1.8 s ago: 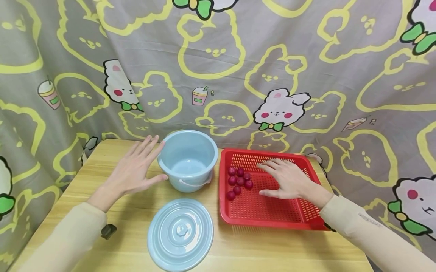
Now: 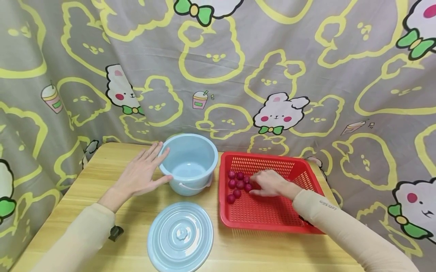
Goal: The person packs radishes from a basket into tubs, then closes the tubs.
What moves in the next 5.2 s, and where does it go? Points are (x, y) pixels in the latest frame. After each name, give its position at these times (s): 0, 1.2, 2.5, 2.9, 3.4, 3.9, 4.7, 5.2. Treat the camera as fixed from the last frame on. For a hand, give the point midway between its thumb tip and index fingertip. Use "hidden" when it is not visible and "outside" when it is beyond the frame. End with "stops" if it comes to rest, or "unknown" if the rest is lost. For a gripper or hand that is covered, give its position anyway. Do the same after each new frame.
small red radish: (248, 187) (246, 172) (204, 152) (195, 153) (191, 158) (195, 175) hidden hidden
right hand: (252, 191) (248, 176) (205, 154) (197, 155) (193, 160) (192, 160) (209, 157) (227, 164)

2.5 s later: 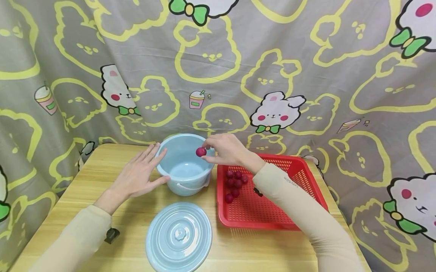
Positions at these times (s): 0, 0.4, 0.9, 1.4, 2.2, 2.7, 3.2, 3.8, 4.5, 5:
small red radish: (201, 152) (192, 153) (189, 158) (192, 175) hidden hidden hidden hidden hidden hidden
right hand: (203, 154) (194, 155) (190, 160) (189, 160) (206, 157) (225, 164) (237, 170) (244, 173) (244, 180) (245, 181)

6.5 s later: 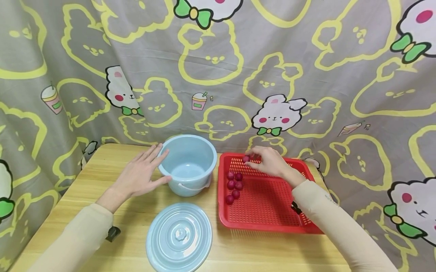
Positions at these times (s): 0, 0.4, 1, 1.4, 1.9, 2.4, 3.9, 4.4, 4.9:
small red radish: (246, 159) (240, 151) (224, 148) (207, 149) (194, 154) (191, 159) (190, 166) stops
right hand: (246, 162) (241, 154) (223, 150) (207, 152) (193, 156) (189, 162) (225, 161) (242, 168) (245, 178)

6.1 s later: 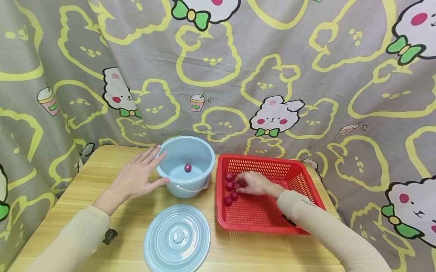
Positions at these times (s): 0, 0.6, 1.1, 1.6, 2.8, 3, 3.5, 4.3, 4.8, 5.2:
small red radish: (236, 187) (237, 185) (238, 181) (236, 175) (213, 159) (208, 157) (199, 158) (192, 163) (192, 173) (192, 173)
right hand: (236, 189) (237, 189) (237, 185) (236, 177) (211, 162) (206, 160) (196, 160) (189, 165) (190, 164) (196, 161)

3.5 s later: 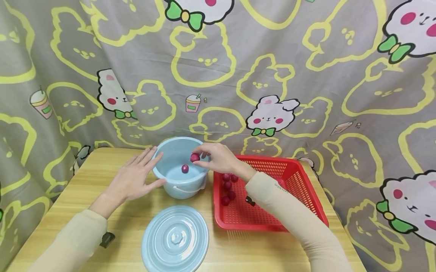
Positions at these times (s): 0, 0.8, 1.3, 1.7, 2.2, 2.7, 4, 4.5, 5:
small red radish: (195, 158) (188, 163) (188, 173) stops
right hand: (193, 161) (185, 166) (186, 165) (193, 162) (206, 161) (222, 158) (236, 173) (235, 175) (235, 178)

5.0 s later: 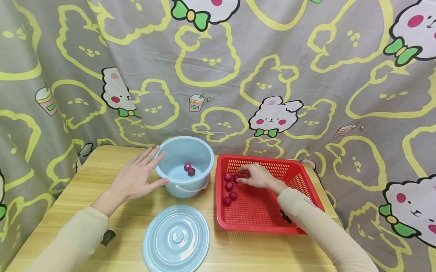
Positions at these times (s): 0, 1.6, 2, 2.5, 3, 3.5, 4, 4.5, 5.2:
small red radish: (236, 178) (235, 178) (235, 178) (237, 177) (237, 175) (236, 168) (233, 161) (222, 156) (205, 153)
right hand: (237, 178) (236, 180) (236, 181) (237, 179) (237, 178) (236, 172) (232, 164) (221, 159) (205, 156)

